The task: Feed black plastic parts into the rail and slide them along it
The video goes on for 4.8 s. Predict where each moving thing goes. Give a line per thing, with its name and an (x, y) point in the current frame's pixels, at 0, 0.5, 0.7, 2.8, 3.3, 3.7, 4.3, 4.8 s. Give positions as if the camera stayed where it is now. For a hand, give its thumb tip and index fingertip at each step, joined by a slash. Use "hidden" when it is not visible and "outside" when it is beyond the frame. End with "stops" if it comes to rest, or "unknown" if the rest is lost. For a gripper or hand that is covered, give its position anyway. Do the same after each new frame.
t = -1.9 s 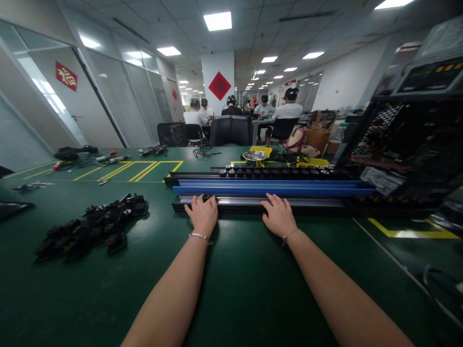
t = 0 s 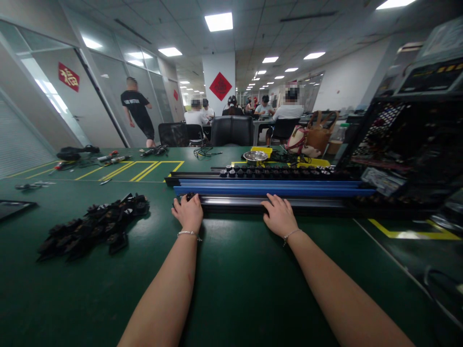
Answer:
small black plastic part: (190, 198) (184, 197) (182, 197) (156, 200) (141, 206) (144, 207) (151, 209) (151, 209)
left hand: (197, 197)/(197, 197) (191, 196)/(189, 196) (188, 195)/(188, 196) (162, 199)/(160, 198) (158, 206)/(153, 205) (172, 199)/(169, 195) (249, 214)/(242, 199) (251, 211)/(242, 203)
right hand: (266, 213)/(261, 205) (267, 213)/(262, 205) (267, 213)/(261, 205) (268, 212)/(262, 205) (268, 212)/(263, 205) (265, 211)/(263, 205) (296, 200)/(296, 196) (347, 201)/(371, 197)

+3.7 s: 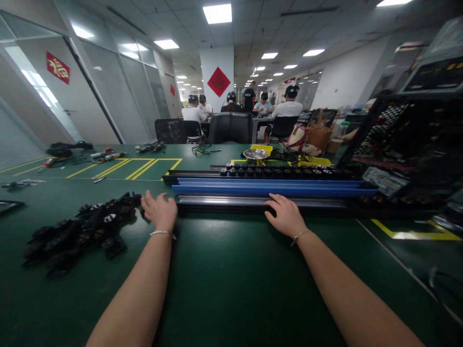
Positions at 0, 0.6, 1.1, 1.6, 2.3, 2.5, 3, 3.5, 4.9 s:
small black plastic part: hidden hidden (365, 204) (366, 205) (364, 204) (361, 205) (351, 203) (343, 203) (328, 202)
left hand: (171, 199)/(168, 194) (252, 215)/(244, 199) (253, 212)/(244, 203) (248, 211)/(245, 204) (248, 213)/(245, 204) stops
right hand: (268, 211)/(266, 205) (300, 200)/(300, 196) (352, 202)/(376, 198) (355, 202)/(368, 199) (355, 203)/(361, 203) (354, 203)/(359, 202) (344, 203)/(349, 200) (335, 202)/(337, 199) (321, 203)/(324, 200)

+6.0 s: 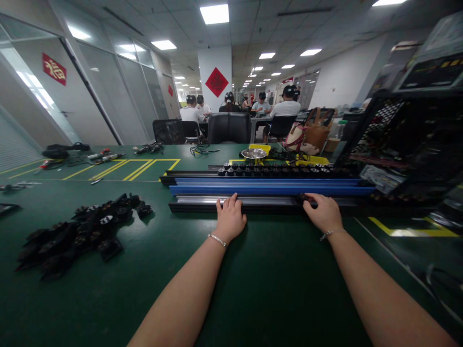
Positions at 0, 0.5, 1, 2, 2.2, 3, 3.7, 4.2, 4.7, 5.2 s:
small black plastic part: (306, 200) (298, 198) (292, 198) (285, 199) (283, 199) (280, 199) (277, 199) (274, 198) (269, 199) (265, 198)
right hand: (306, 201)/(304, 196) (303, 202)/(299, 195) (298, 202)/(293, 196) (291, 204)/(286, 195) (289, 204)/(284, 195) (288, 205)/(282, 195) (284, 206)/(279, 196) (282, 207)/(277, 196) (277, 210)/(272, 196) (272, 213)/(268, 197)

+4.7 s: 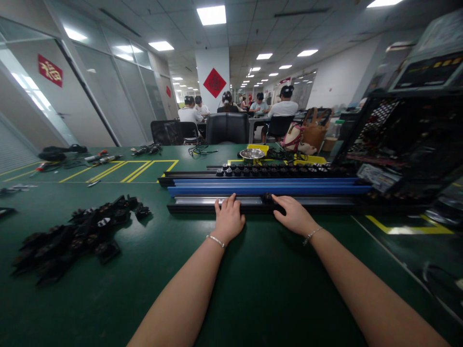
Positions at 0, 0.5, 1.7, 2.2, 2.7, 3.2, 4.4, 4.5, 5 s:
small black plastic part: (267, 199) (263, 198) (255, 198) (252, 200) (251, 200) (246, 199) (236, 199) (234, 199) (231, 198)
left hand: (242, 215)/(241, 204) (242, 215)/(241, 201) (243, 215)/(241, 197) (245, 217)/(248, 195) (247, 217)/(252, 196) (247, 217)/(253, 199) (243, 214)/(242, 199) stops
right hand: (275, 210)/(270, 196) (270, 213)/(266, 197) (262, 219)/(257, 198) (259, 222)/(254, 199) (257, 223)/(250, 201) (265, 214)/(258, 198) (267, 210)/(258, 201) stops

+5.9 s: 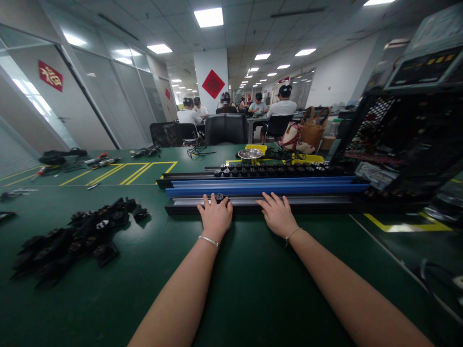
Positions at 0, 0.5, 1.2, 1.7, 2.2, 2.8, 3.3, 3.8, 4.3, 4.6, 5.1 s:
small black plastic part: (219, 198) (219, 198) (214, 198) (211, 198) (206, 198) (200, 197) (195, 197) (191, 198) (186, 198) (183, 198) (180, 198)
left hand: (232, 204)/(227, 198) (233, 203)/(227, 197) (222, 201)/(222, 197) (219, 201)/(219, 196) (214, 200)/(214, 196) (208, 199)/(208, 196) (204, 198)/(204, 197) (198, 197)/(199, 198) (194, 196)/(195, 198) (190, 197)/(190, 197) (188, 197)/(185, 196)

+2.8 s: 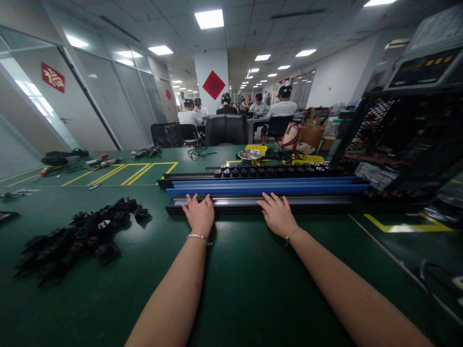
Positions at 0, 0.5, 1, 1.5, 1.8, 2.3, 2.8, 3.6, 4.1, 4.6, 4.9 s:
small black plastic part: (200, 198) (196, 198) (192, 198) (186, 198) (183, 198) (180, 198) (175, 198) (170, 198) (162, 199) (134, 204) (123, 206)
left hand: (208, 199)/(208, 196) (204, 198)/(204, 197) (198, 197)/(200, 198) (194, 196)/(195, 198) (191, 197)/(191, 197) (188, 197)/(185, 196) (180, 197)/(185, 198) (175, 197)/(178, 198) (166, 198)/(171, 195) (144, 200)/(140, 197) (140, 204)/(136, 203)

